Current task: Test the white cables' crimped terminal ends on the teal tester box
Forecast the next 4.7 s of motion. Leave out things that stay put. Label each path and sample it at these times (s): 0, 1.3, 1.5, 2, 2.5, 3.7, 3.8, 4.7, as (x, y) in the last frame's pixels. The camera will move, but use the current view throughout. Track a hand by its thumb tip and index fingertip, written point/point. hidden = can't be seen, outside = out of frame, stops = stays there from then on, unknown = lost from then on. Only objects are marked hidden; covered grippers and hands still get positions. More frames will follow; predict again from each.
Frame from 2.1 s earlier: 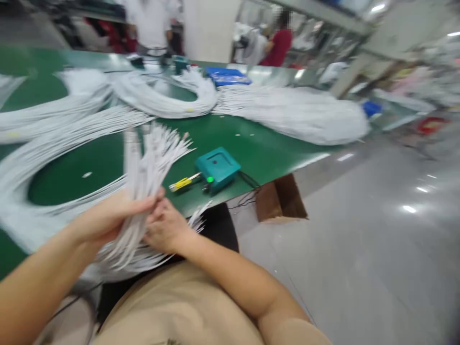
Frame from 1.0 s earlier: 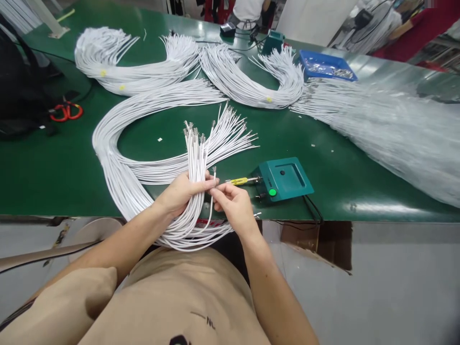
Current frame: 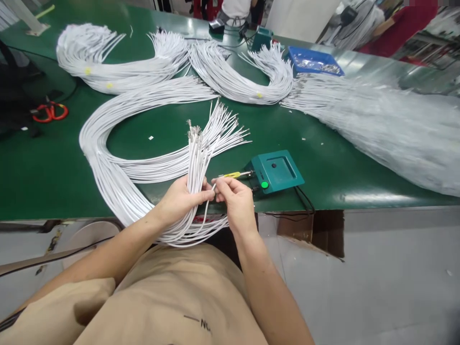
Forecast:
bunch of white cables with metal terminals: (195, 187) (194, 188) (195, 183) (202, 179) (205, 179) (198, 185) (198, 186) (199, 192)
left hand: (216, 194)/(209, 191) (216, 195)/(210, 190) (216, 189)/(215, 171) (221, 185)/(220, 172) (221, 186)/(219, 173) (217, 189)/(214, 181) (216, 193)/(214, 183) (221, 199)/(214, 196)
right hand: (217, 179)/(213, 183) (218, 183)/(214, 186) (221, 184)/(215, 190) (238, 174)/(233, 171) (243, 173)/(237, 175) (200, 233)/(202, 236) (205, 214)/(209, 223) (240, 175)/(234, 175)

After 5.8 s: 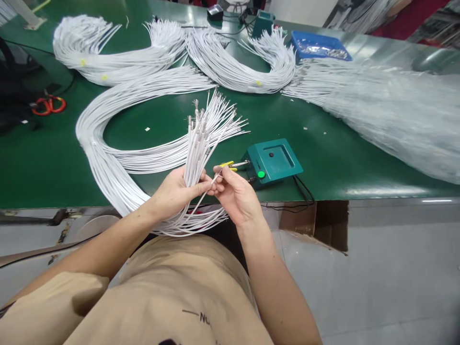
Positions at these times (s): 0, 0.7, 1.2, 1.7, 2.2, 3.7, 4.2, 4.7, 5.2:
bunch of white cables with metal terminals: (192, 178) (194, 176) (198, 171) (202, 173) (195, 173) (191, 180) stops
left hand: (216, 183)/(209, 181) (214, 181)/(216, 163) (217, 177)/(215, 163) (214, 180)/(214, 167) (213, 178)/(211, 164) (216, 188)/(206, 184) (217, 189)/(209, 184) (216, 189)/(208, 186) (214, 185)/(211, 169)
right hand: (224, 166)/(215, 169) (215, 174)/(213, 181) (237, 166)/(232, 170) (237, 163)/(232, 163) (194, 206)/(190, 210) (215, 175)/(217, 174) (222, 167)/(214, 171) (223, 171)/(215, 176) (217, 174)/(214, 177)

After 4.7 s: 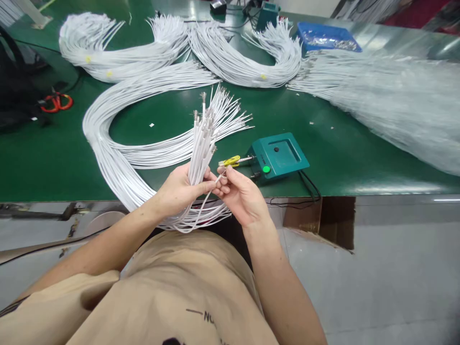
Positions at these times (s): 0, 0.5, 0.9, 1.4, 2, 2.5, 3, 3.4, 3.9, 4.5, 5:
bunch of white cables with metal terminals: (195, 177) (196, 174) (200, 169) (204, 166) (204, 167) (196, 167) (200, 174) (203, 163) (201, 153) (202, 143) (199, 139)
left hand: (221, 183)/(213, 181) (219, 180)/(216, 163) (219, 175)/(221, 158) (220, 172)/(219, 160) (218, 174)/(218, 163) (218, 172)/(214, 153) (217, 180)/(213, 171) (224, 170)/(217, 168) (225, 157)/(223, 157) (225, 145)/(218, 149) (225, 140)/(219, 144)
right hand: (228, 165)/(220, 170) (222, 169)/(219, 171) (233, 162)/(231, 154) (241, 160)/(234, 160) (235, 151)/(228, 144) (196, 205)/(196, 209) (274, 179)/(266, 140) (274, 167)/(270, 127) (230, 123)/(231, 135) (225, 130)/(222, 136) (218, 117)/(218, 130)

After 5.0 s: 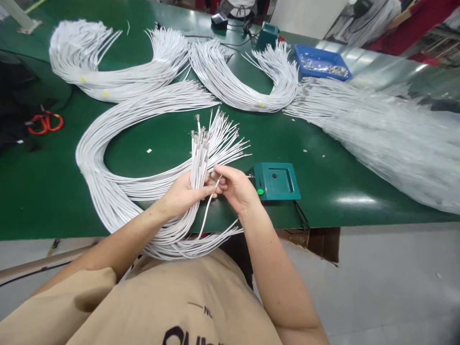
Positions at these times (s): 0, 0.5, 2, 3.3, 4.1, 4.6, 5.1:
bunch of white cables with metal terminals: (198, 184) (195, 180) (204, 176) (195, 179) (199, 183) stops
left hand: (223, 187)/(216, 188) (218, 182)/(212, 175) (221, 185)/(218, 173) (217, 182)/(208, 176) (221, 188)/(212, 185) (219, 187)/(211, 183) (220, 185)/(222, 171)
right hand: (217, 163)/(216, 175) (221, 170)/(218, 175) (231, 178)/(227, 178) (215, 187)/(214, 192) (223, 169)/(217, 172) (222, 173)/(218, 177) (224, 177)/(219, 186)

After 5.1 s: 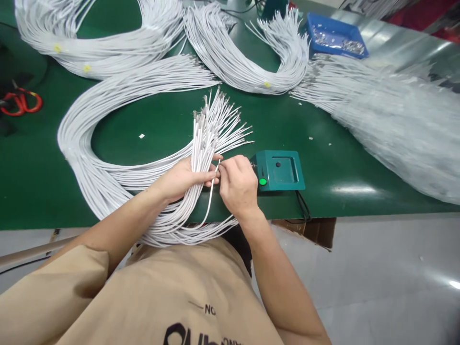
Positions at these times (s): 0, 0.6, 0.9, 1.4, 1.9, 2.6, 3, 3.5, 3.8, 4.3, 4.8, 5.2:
left hand: (220, 174)/(221, 159) (222, 170)/(219, 158) (221, 173)/(219, 161) (218, 173)/(213, 157) (215, 180)/(214, 166) (221, 183)/(211, 178) (217, 177)/(207, 173) (217, 177)/(208, 173) (219, 176)/(215, 161) (221, 173)/(218, 159) (222, 173)/(218, 159) (220, 173)/(215, 162)
right hand: (224, 166)/(219, 175) (245, 166)/(239, 169) (246, 164)/(239, 166) (209, 190)/(208, 193) (215, 184)/(216, 191) (217, 160)/(219, 165) (219, 164)/(218, 168) (223, 158)/(217, 167) (220, 164)/(218, 167) (234, 165)/(232, 160) (235, 159)/(224, 156) (223, 159)/(218, 162)

